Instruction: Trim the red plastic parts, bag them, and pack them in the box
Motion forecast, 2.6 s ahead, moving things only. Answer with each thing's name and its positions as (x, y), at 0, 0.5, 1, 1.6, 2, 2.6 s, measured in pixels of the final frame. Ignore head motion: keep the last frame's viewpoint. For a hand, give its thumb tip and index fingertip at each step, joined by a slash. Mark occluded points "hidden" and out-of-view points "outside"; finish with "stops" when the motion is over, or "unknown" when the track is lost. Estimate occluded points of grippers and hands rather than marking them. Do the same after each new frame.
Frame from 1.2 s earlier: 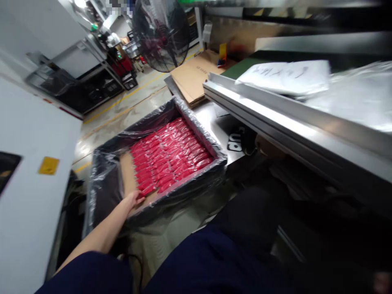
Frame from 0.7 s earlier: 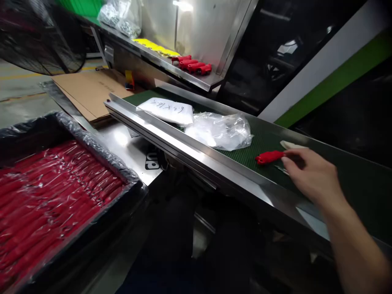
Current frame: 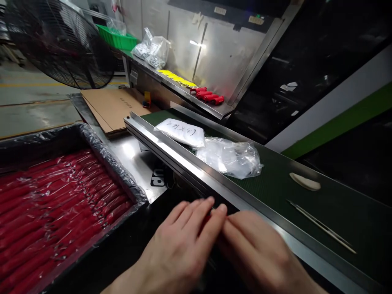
red plastic handle part: (235, 219) (179, 248) (190, 231) (223, 263) (221, 274) (219, 288)
small clear plastic bag: hidden (235, 165) (237, 188) (229, 234) (224, 266) (218, 275)
left hand: (205, 241)/(230, 213) (190, 257)/(189, 235) (214, 232)/(200, 220) (219, 271)/(220, 234) (212, 249)/(205, 249) (206, 262)/(207, 265)
right hand: (232, 237)/(216, 218) (232, 164)/(232, 165) (243, 184)/(241, 189) (232, 271)/(227, 261) unknown

